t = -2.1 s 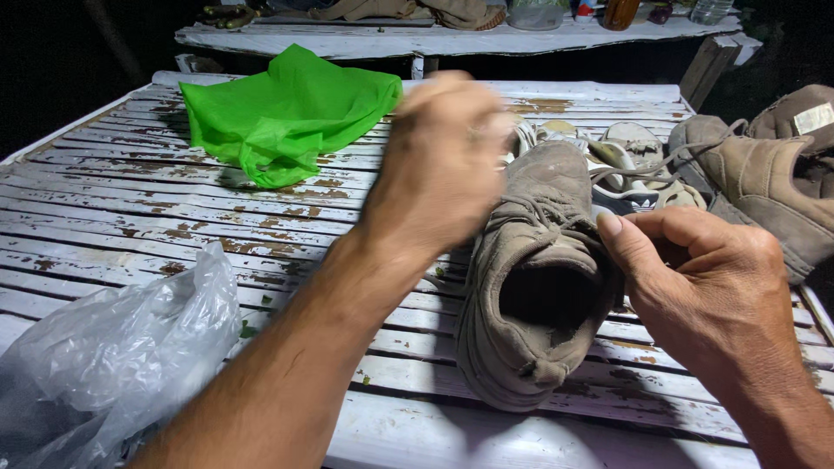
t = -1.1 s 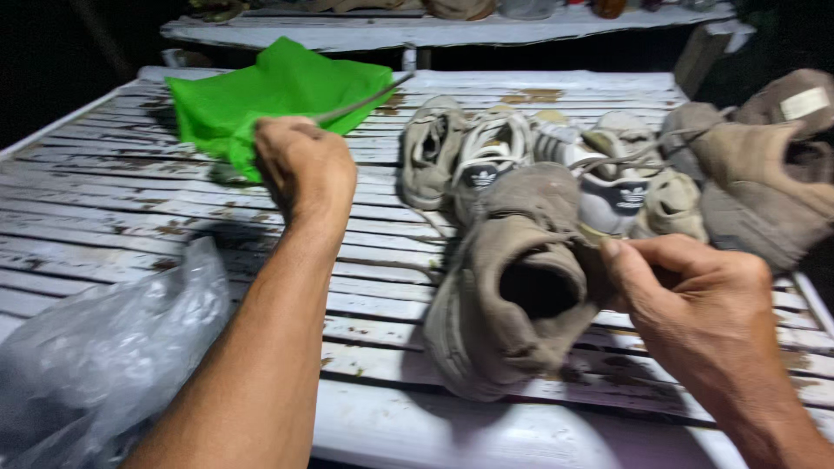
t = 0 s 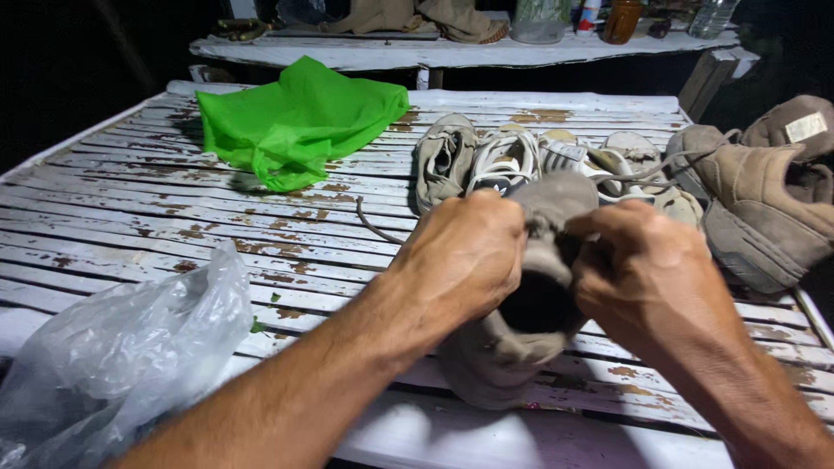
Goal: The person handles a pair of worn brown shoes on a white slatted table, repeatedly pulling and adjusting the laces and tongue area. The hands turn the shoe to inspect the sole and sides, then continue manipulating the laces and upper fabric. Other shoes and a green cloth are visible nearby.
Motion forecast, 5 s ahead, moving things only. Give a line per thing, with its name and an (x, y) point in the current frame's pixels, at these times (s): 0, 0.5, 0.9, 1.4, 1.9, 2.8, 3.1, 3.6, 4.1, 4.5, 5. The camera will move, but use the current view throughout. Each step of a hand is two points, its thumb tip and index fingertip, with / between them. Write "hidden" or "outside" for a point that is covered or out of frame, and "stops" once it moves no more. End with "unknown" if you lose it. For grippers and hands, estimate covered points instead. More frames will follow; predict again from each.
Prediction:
worn grey-brown lace-up shoe: (524, 284) (565, 211) (565, 206) (577, 213) (577, 216) (583, 214) (577, 213) stops
left hand: (513, 233)/(503, 251) (571, 186)/(541, 192) (558, 179)/(542, 192) (569, 187)/(540, 195) (571, 189)/(542, 202) (561, 171)/(540, 195) (567, 181)/(544, 200) (566, 178)/(543, 197) (560, 179)/(538, 202) (562, 187)/(542, 185) (563, 186)/(542, 184)
right hand: (582, 259)/(571, 227) (599, 200)/(594, 175) (583, 213)/(579, 180) (590, 193)/(594, 172) (602, 188)/(601, 174) (637, 164)/(626, 170) (649, 158)/(640, 149) (588, 197)/(595, 183) (676, 165)/(664, 166) (623, 136)/(617, 130) (588, 202)/(579, 194)

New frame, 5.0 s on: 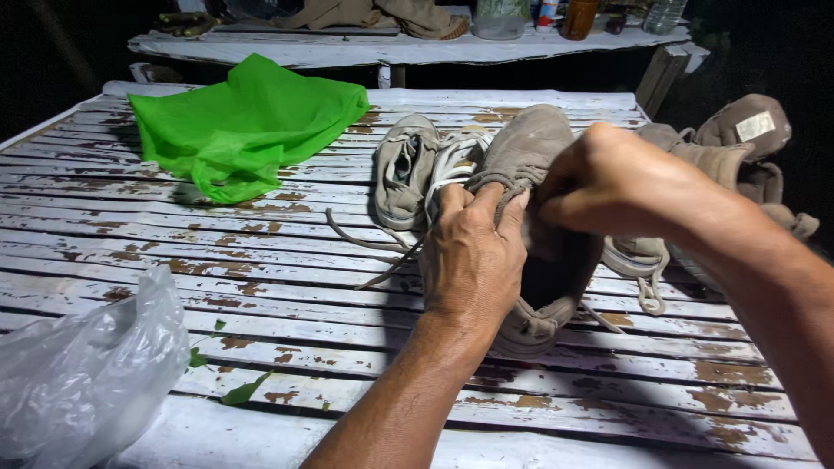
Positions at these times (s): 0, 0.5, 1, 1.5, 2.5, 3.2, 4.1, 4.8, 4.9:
left hand: (521, 199)/(501, 196) (516, 195)/(496, 190) (519, 199)/(499, 194) (515, 208)/(506, 197) (520, 194)/(504, 193) (517, 200)/(498, 194) (490, 228)/(493, 203) (519, 192)/(503, 204) (515, 190)/(499, 209)
right hand: (549, 213)/(540, 204) (630, 151)/(623, 171) (602, 128)/(599, 101) (566, 201)/(577, 189) (568, 169)/(585, 190) (644, 166)/(650, 170) (561, 179)/(582, 187) (578, 169)/(603, 191) (604, 165)/(609, 185)

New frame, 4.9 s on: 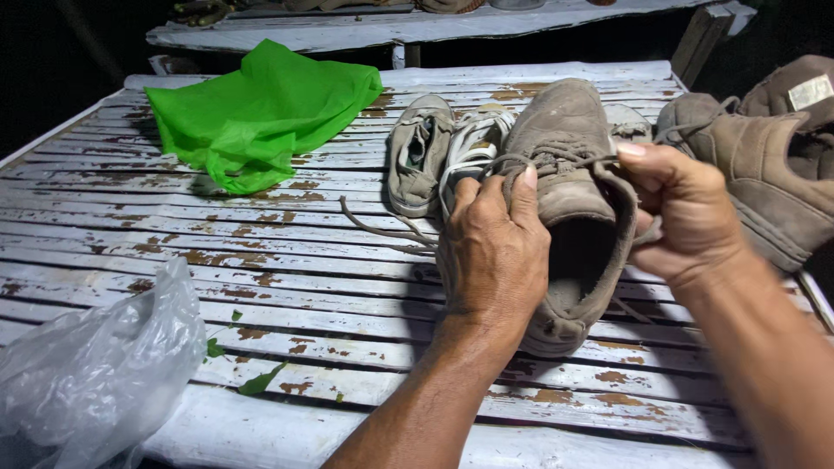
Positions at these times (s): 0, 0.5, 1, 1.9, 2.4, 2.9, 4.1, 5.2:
left hand: (529, 175)/(512, 195) (513, 172)/(505, 195) (532, 204)/(496, 183) (515, 154)/(510, 174) (509, 148)/(505, 161) (552, 211)/(540, 164) (531, 180)/(513, 160) (521, 161)/(515, 166)
right hand: (626, 146)/(632, 168) (701, 142)/(720, 184) (683, 145)/(695, 164) (552, 186)/(550, 164) (576, 174)/(575, 168) (598, 153)/(597, 171) (568, 169)/(575, 156) (520, 182)/(534, 177)

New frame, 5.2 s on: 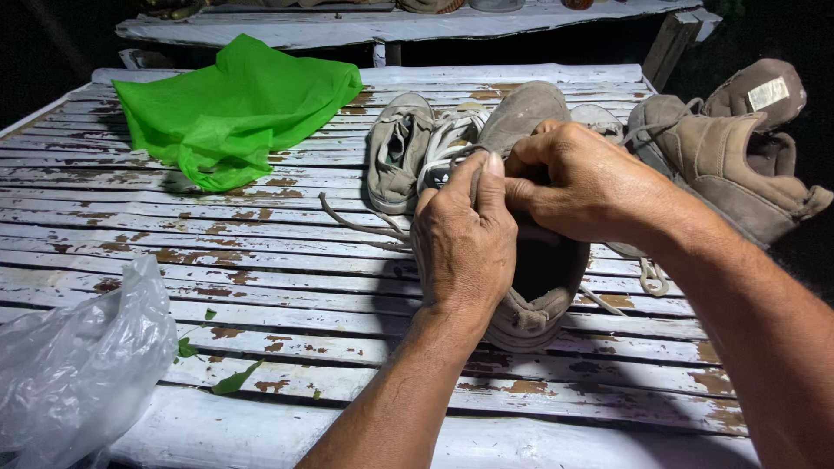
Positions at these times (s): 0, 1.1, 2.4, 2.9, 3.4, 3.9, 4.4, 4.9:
worn grey-brown lace-up shoe: (524, 219) (524, 226) (527, 226) (518, 234) (505, 225) (521, 229) (533, 232) (521, 230)
left hand: (498, 158)/(493, 164) (508, 175)/(469, 150) (495, 219)/(509, 187) (492, 218)/(509, 181) (479, 215)/(484, 186) (521, 164)/(517, 129) (545, 192)/(555, 174) (540, 167)/(538, 173)
right hand: (498, 180)/(512, 175) (613, 131)/(585, 125) (621, 138)/(621, 162) (610, 93)/(612, 130) (623, 168)/(623, 189) (545, 214)/(583, 193) (610, 178)/(604, 200) (568, 173)/(583, 195)

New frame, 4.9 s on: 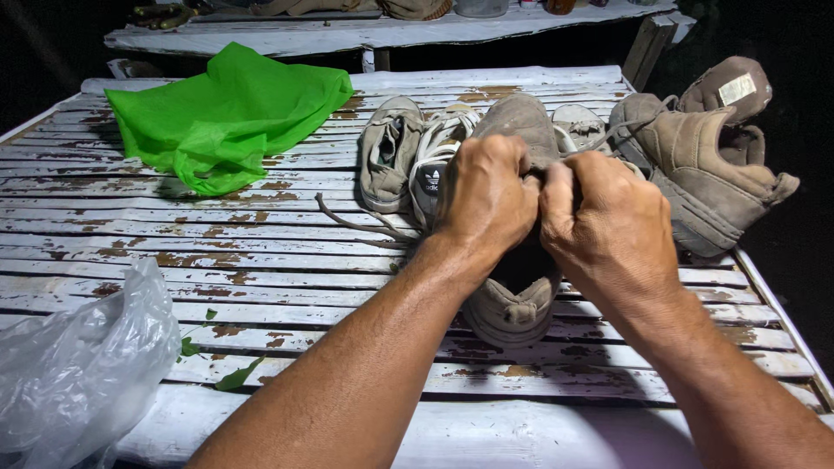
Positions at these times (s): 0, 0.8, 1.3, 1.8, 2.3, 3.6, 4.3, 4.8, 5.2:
left hand: (529, 164)/(528, 169) (470, 142)/(439, 143) (538, 180)/(536, 170) (427, 181)/(417, 197) (539, 175)/(546, 176) (560, 183)/(536, 168) (489, 186)/(491, 182) (546, 190)/(517, 167) (551, 192)/(515, 180)
right hand: (556, 168)/(571, 189) (579, 162)/(576, 216) (590, 161)/(573, 218) (588, 158)/(578, 223) (592, 158)/(576, 221) (573, 177)/(579, 197) (570, 178)/(568, 208) (563, 169)/(559, 173) (564, 159)/(558, 177)

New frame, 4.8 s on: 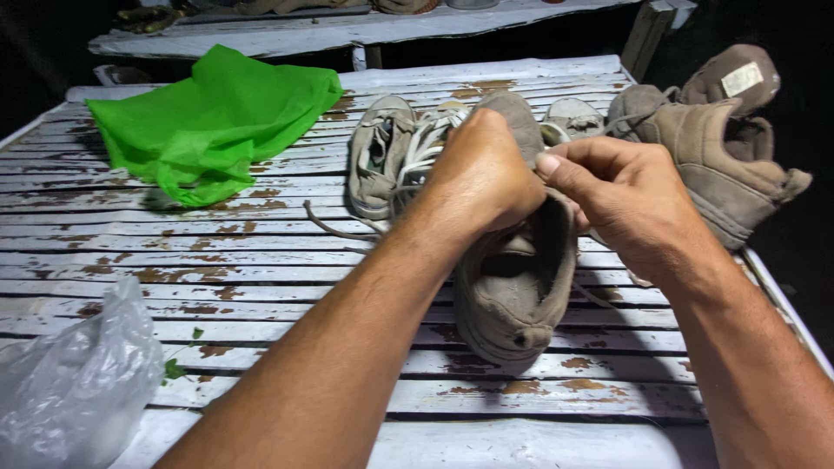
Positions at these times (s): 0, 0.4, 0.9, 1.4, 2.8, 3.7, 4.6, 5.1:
left hand: (530, 191)/(499, 168) (535, 194)/(499, 181) (535, 188)/(538, 183) (538, 177)/(540, 184) (525, 171)/(533, 175) (521, 180)/(530, 173) (519, 173)/(529, 180) (517, 184)/(536, 173)
right hand: (546, 170)/(543, 173) (547, 159)/(543, 176) (572, 144)/(564, 157) (554, 150)/(545, 156) (561, 165)/(573, 170) (555, 154)/(547, 158) (548, 159)/(540, 164) (547, 224)/(562, 156)

